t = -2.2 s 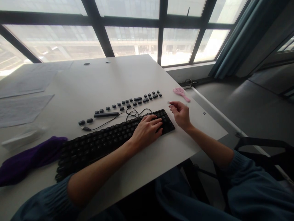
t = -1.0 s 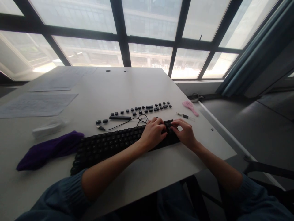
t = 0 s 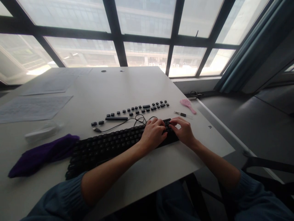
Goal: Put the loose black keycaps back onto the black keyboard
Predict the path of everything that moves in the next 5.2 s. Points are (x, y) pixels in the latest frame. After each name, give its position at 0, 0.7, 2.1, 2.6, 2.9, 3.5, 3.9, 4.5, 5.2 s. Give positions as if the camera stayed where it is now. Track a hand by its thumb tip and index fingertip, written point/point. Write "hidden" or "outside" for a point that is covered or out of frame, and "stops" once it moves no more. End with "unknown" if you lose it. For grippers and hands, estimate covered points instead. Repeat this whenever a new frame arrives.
oblong black keycap: (168, 122) (171, 123) (165, 128) (165, 130) (165, 133) (172, 131) (171, 134) (170, 134) hidden
left hand: (166, 133)/(166, 133) (166, 134)/(166, 133) (153, 129)/(152, 129) (153, 129)/(152, 129) (156, 131)/(155, 130) (155, 129)/(156, 127) (155, 129)/(155, 129) (155, 127)/(155, 128) (125, 118)/(130, 116)
right hand: (171, 125)/(170, 124) (170, 123)/(171, 121) (165, 129)/(163, 131) (165, 132)/(164, 134) (162, 132)/(158, 129) (166, 130)/(163, 130) (167, 133)/(165, 136) (166, 133)/(165, 135) (171, 124)/(169, 120)

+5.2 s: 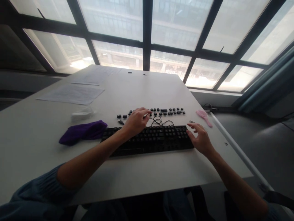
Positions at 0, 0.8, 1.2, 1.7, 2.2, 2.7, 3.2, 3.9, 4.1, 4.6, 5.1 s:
small black keycap: (119, 116) (119, 116) (119, 116) (119, 116) (119, 116) (118, 118) (102, 144) (103, 156) stops
small black keycap: (124, 116) (124, 116) (124, 116) (124, 116) (124, 116) (124, 116) (124, 116) (124, 118) (124, 117) (107, 155) (106, 155)
left hand: (150, 116)/(153, 115) (98, 140)/(103, 138) (106, 149)/(113, 145) (105, 152)/(110, 149) (106, 125)/(109, 120) (119, 118)/(121, 118) (105, 145)/(107, 142) (104, 156)/(106, 154) stops
right hand: (188, 131)/(186, 126) (187, 133)/(189, 128) (159, 138)/(156, 134) (112, 159)/(115, 152) (149, 129)/(148, 129) (160, 123)/(158, 124) (156, 125)/(154, 126) (126, 119)/(124, 118) (125, 119)/(123, 119) (111, 155)/(110, 158) (111, 155)/(112, 160)

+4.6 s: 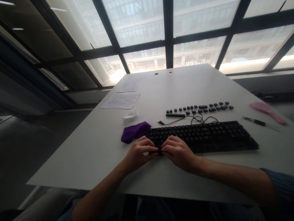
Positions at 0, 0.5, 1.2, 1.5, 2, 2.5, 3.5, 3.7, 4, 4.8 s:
left hand: (157, 153)/(159, 151) (156, 153)/(159, 150) (156, 153)/(158, 149) (156, 153)/(159, 150) (156, 153)/(159, 151) (156, 153)/(159, 150) (157, 149)/(157, 147) (157, 150)/(158, 148) (158, 150)/(160, 148) (153, 145)/(156, 143)
right hand: (163, 151)/(163, 154) (163, 152)/(164, 157) (163, 150)/(164, 153) (163, 151)/(164, 154) (162, 152)/(164, 156) (163, 152)/(164, 158) (166, 143)/(166, 146) (166, 144)/(166, 146) (166, 144)/(166, 146) (162, 149)/(163, 151)

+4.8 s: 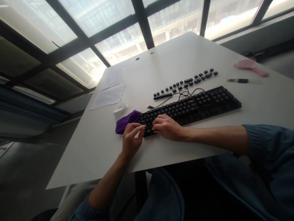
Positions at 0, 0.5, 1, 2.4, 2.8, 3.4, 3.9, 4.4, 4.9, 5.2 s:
black spacebar keycap: (163, 96) (163, 96) (163, 96) (159, 95) (166, 120) (168, 126) stops
left hand: (144, 129)/(146, 127) (144, 128)/(145, 127) (143, 127)/(145, 127) (155, 97)/(156, 96) (160, 122)/(162, 121) (162, 128)/(164, 127) (160, 128)/(163, 126) (161, 127)/(163, 128) (158, 124)/(160, 121) (149, 101)/(150, 97)
right hand: (153, 130)/(155, 132) (153, 130)/(157, 133) (152, 134)/(157, 133) (164, 92)/(163, 95) (174, 117)/(174, 122) (176, 123)/(174, 126) (175, 123)/(173, 127) (175, 124)/(175, 126) (178, 116)/(177, 118) (181, 99)/(179, 102)

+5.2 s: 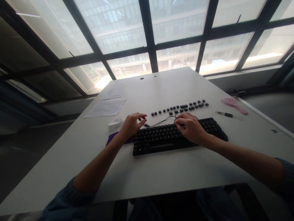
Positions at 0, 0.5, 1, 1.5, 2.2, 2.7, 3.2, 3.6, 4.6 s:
small black keycap: (153, 114) (152, 114) (148, 117) (151, 143) (152, 144) (153, 143) (153, 143) (153, 144) (153, 146)
small black keycap: (156, 113) (155, 113) (153, 115) (154, 143) stops
left hand: (147, 121)/(148, 117) (152, 116)/(153, 114) (149, 119)/(149, 118) (151, 146)/(152, 145) (152, 146)/(154, 145) (152, 144)/(153, 143) (152, 144)/(153, 142) (153, 145)/(154, 145) (153, 147)/(153, 151)
right hand: (177, 124)/(175, 126) (155, 115)/(154, 114) (154, 116)/(154, 116) (156, 143)/(156, 146) stops

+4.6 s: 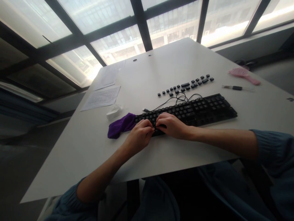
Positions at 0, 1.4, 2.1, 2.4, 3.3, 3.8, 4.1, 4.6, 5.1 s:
small black keycap: (159, 95) (159, 95) (159, 95) (159, 95) (157, 93) (156, 104) (160, 124) stops
small black keycap: (164, 93) (164, 93) (164, 93) (164, 93) (161, 90) (161, 100) (163, 123) stops
left hand: (154, 131)/(155, 134) (152, 125)/(154, 127) (152, 124)/(153, 125) (149, 121)/(151, 122) (158, 95)/(159, 94) (156, 105)/(157, 104) (160, 126)/(160, 125) (162, 127)/(162, 128) (161, 126)/(163, 126)
right hand: (158, 126)/(157, 129) (156, 127)/(157, 132) (155, 129)/(160, 131) (155, 127)/(158, 129) (162, 92)/(162, 92) (161, 99)/(161, 100) (165, 125)/(164, 126) (164, 126)/(164, 129) (164, 125)/(166, 129)

